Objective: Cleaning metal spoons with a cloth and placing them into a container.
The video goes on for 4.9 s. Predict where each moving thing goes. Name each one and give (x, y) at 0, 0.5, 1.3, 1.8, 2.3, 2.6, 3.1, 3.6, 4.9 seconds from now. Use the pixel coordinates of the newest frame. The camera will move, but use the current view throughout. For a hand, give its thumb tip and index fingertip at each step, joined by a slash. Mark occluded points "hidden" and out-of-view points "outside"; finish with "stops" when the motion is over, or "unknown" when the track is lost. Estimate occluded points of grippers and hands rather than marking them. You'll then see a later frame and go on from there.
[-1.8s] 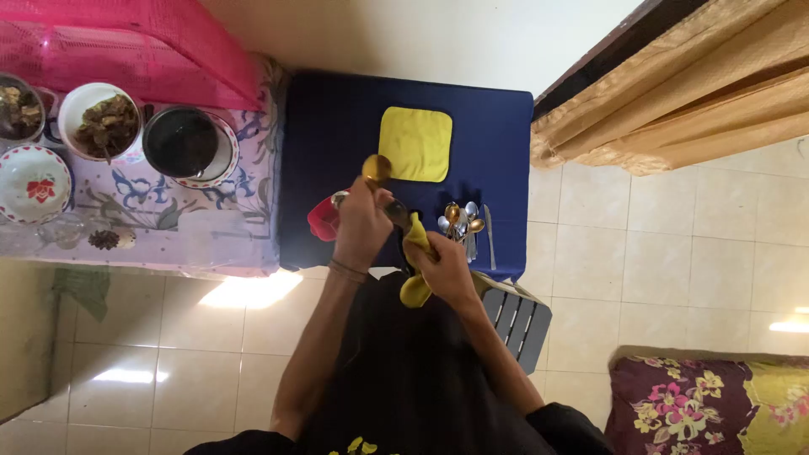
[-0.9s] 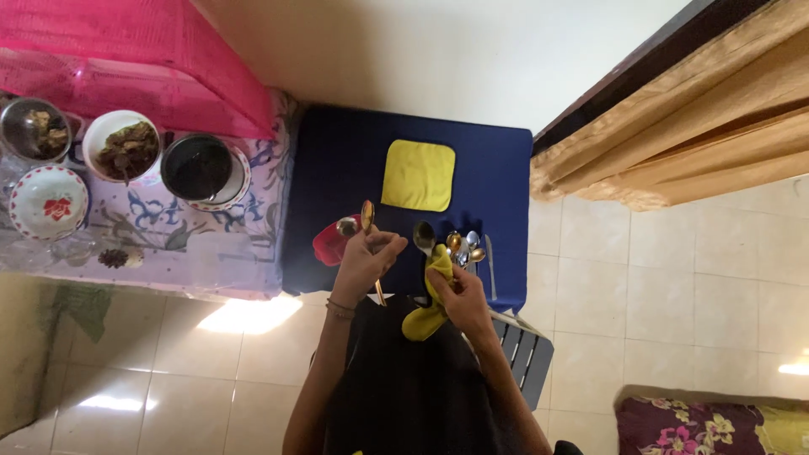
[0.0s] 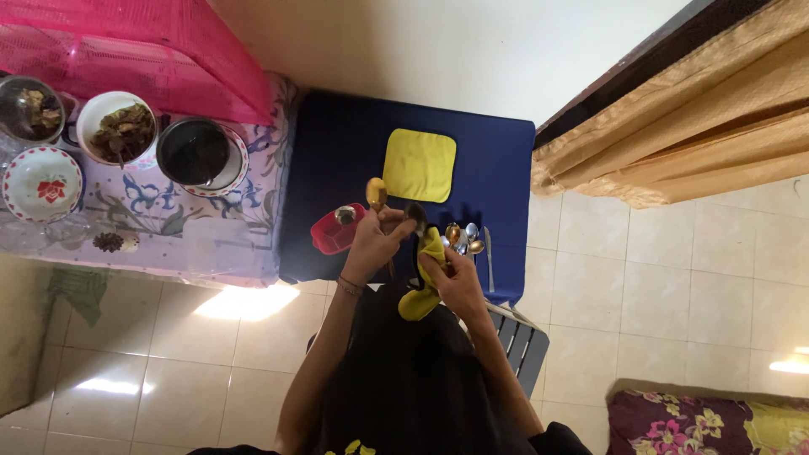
yellow and grey wiping cloth: (425, 273) (423, 276) (433, 263) (440, 255) (430, 257) (430, 255) (434, 241) (428, 248) (475, 235)
bunch of gold spoons: (378, 216) (371, 200) (368, 228) (393, 244) (379, 246) (373, 254) (368, 266) (374, 272) (372, 259)
metal tablespoon: (416, 220) (411, 202) (458, 196) (464, 193) (462, 204) (455, 214) (446, 214) (426, 225) hidden
left hand: (411, 224)/(403, 216) (407, 207)/(398, 201) (400, 223)/(390, 235) (425, 258)/(415, 251) (415, 258)/(402, 247) (409, 270)/(390, 261) (399, 293)/(376, 278) (402, 302)/(385, 283) (403, 264)/(377, 259)
right hand: (423, 258)/(420, 257) (421, 266)/(419, 265) (443, 250)/(437, 250) (441, 247)/(434, 247) (424, 251)/(419, 246) (429, 248)/(423, 247) (440, 224)/(438, 222) (424, 236)/(420, 238) (470, 230)/(474, 224)

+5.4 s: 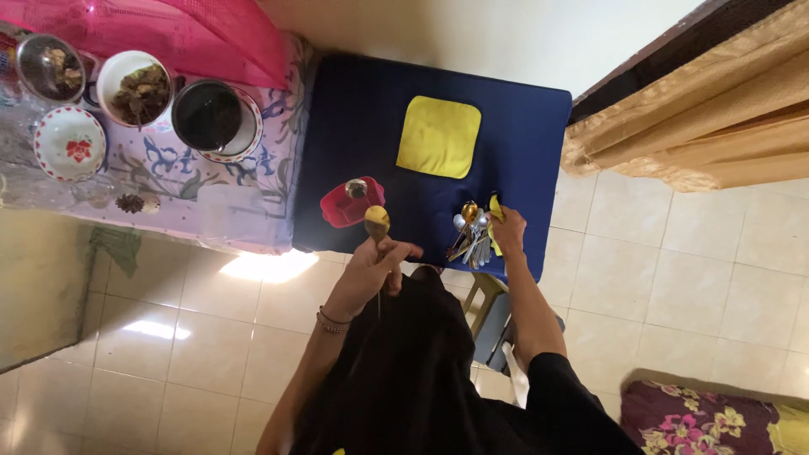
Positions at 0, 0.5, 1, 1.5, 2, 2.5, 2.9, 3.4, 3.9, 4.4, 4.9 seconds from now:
yellow and grey wiping cloth: (496, 220) (508, 213) (441, 232) (414, 226) (423, 214) (411, 213) (418, 211) (428, 208) (427, 211) (432, 232) (417, 213)
bunch of gold spoons: (377, 246) (391, 237) (407, 235) (409, 234) (410, 233) (409, 230) (407, 227) (405, 224) (398, 235) (416, 228) hidden
left hand: (405, 248)/(411, 256) (396, 242)/(409, 232) (414, 245)/(420, 242) (407, 239)/(414, 232) (416, 241)/(422, 233) (410, 235)/(414, 224) (409, 231)/(415, 220) (414, 231)/(421, 228) (408, 235)/(416, 212) (414, 236)/(420, 246) (405, 237)/(408, 240)
right hand: (487, 213)/(497, 206) (507, 198)/(518, 201) (453, 218)/(444, 213) (415, 231)/(426, 208) (436, 215)/(426, 219) (425, 218)/(423, 212) (425, 216)/(427, 209) (431, 206)/(432, 206) (426, 214)/(432, 193) (437, 210)/(442, 212) (455, 206)/(425, 203)

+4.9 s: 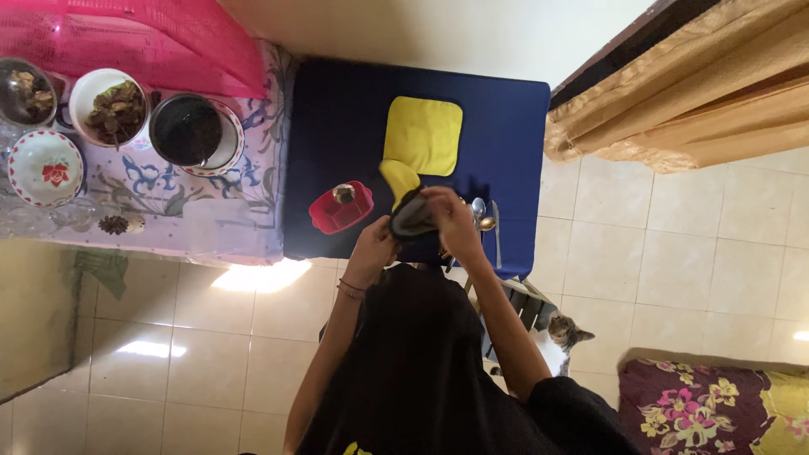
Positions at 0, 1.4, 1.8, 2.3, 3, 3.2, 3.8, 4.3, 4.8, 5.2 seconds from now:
yellow and grey wiping cloth: (410, 205) (413, 203) (408, 204) (417, 205) (425, 195) (452, 200) (445, 277) (467, 273) (474, 269) (472, 265)
bunch of gold spoons: hidden (417, 234) (413, 234) (408, 235) (411, 226) (393, 214) (447, 218) (469, 223) (470, 218) (473, 217)
left hand: (400, 230)/(403, 234) (413, 228)/(417, 233) (406, 232)/(410, 230) (409, 226)/(408, 234) (410, 219)/(407, 227) (395, 212)/(398, 219) (413, 226)/(409, 224) (343, 261)/(344, 262) (336, 193)/(330, 190) (345, 199)/(336, 191)
right hand: (446, 195)/(416, 195) (418, 197)/(420, 191) (413, 212)/(418, 208) (419, 201)/(426, 203) (427, 187)/(433, 185) (468, 189)/(475, 174) (444, 236)/(445, 235) (471, 241)/(475, 240) (475, 236)/(477, 225) (474, 236)/(478, 221)

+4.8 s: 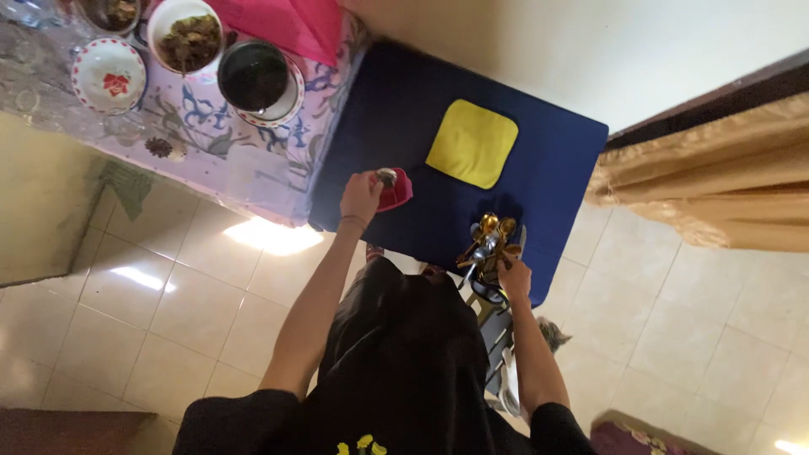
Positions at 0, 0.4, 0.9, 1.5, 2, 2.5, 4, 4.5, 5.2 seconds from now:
yellow and grey wiping cloth: (488, 292) (487, 288) (491, 287) (479, 268) (459, 255) (484, 209) (456, 232) (402, 202) (400, 199)
long round-bowled steel spoon: (384, 179) (388, 195) (390, 201) (395, 215) (477, 206) (465, 234) hidden hidden hidden
white and tabby cat: (531, 360) (531, 360) (531, 360) (531, 360) (531, 360) (531, 360) (531, 360) (538, 356) (555, 394)
left hand: (381, 180)/(375, 176) (386, 188)/(379, 179) (398, 210)/(383, 189) (393, 174)/(397, 168) (461, 218)/(470, 224) (465, 232)/(460, 233) (462, 246)/(461, 242) (409, 208)/(413, 209) (406, 204)/(408, 208)
right hand: (498, 260)/(503, 251) (498, 260)/(506, 247) (504, 255)/(510, 250) (478, 238)/(474, 223) (459, 232)/(459, 224) (495, 219)/(513, 197) (461, 243)/(460, 222) (514, 336)/(521, 329) (514, 384)/(516, 398)

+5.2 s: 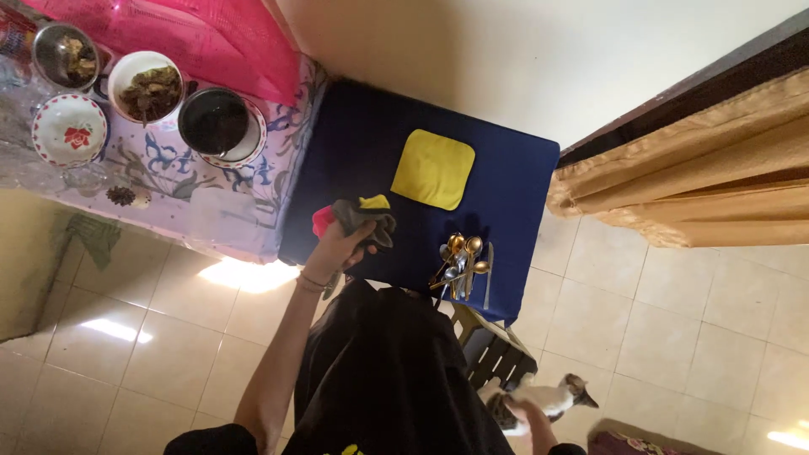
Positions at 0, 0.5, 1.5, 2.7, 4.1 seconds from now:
yellow and grey wiping cloth: (364, 220) (415, 245) (429, 214) (444, 194) (442, 202)
long round-bowled steel spoon: hidden hidden (416, 247) (432, 228) hidden
white and tabby cat: (541, 402) (526, 421) stops
left hand: (370, 224)/(373, 228) (414, 257)/(420, 260) (417, 248)/(420, 267) (428, 236)/(429, 256) (424, 228)/(424, 248)
right hand: (501, 397)/(505, 411) (427, 254)/(434, 223) (433, 212)/(438, 197) (463, 200)/(465, 187) (429, 208)/(426, 208)

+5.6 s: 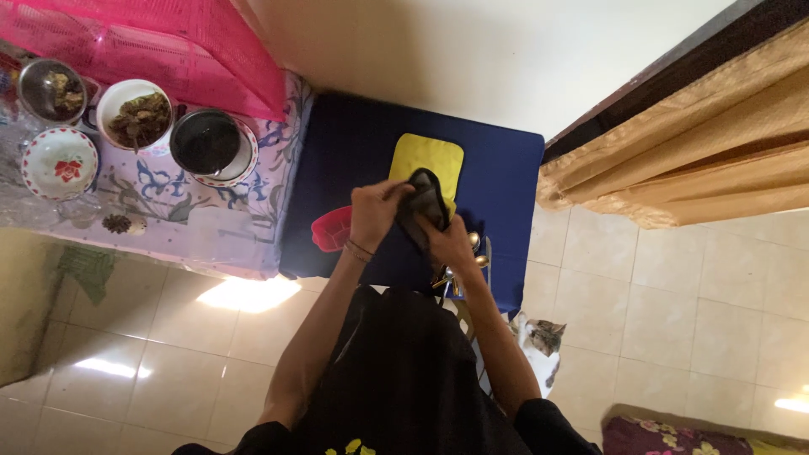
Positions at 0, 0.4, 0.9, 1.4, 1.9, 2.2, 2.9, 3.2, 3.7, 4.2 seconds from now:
yellow and grey wiping cloth: (423, 207) (414, 225) (422, 212) (423, 233) (424, 201) (424, 208) (427, 195) (430, 196) (425, 206) (419, 209)
long round-bowled steel spoon: hidden (387, 175) (374, 172) (360, 168) (396, 234) (413, 243) (406, 229) (409, 221) (405, 223) (406, 231)
left hand: (407, 188)/(407, 181) (379, 160)/(378, 151) (405, 189)/(409, 183) (335, 136)/(337, 128) (398, 193)/(408, 166) (404, 199)/(405, 195) (415, 214)/(412, 228) (410, 217)/(413, 234) (403, 219)/(405, 237) (403, 232)/(409, 250)
right hand: (417, 214)/(415, 212) (415, 242)/(417, 247) (415, 216)/(415, 214) (423, 238)/(425, 231) (437, 199)/(429, 203) (422, 213)/(424, 196) (421, 193)/(428, 178) (425, 193)/(424, 190) (418, 203)/(418, 199) (418, 216)/(420, 211)

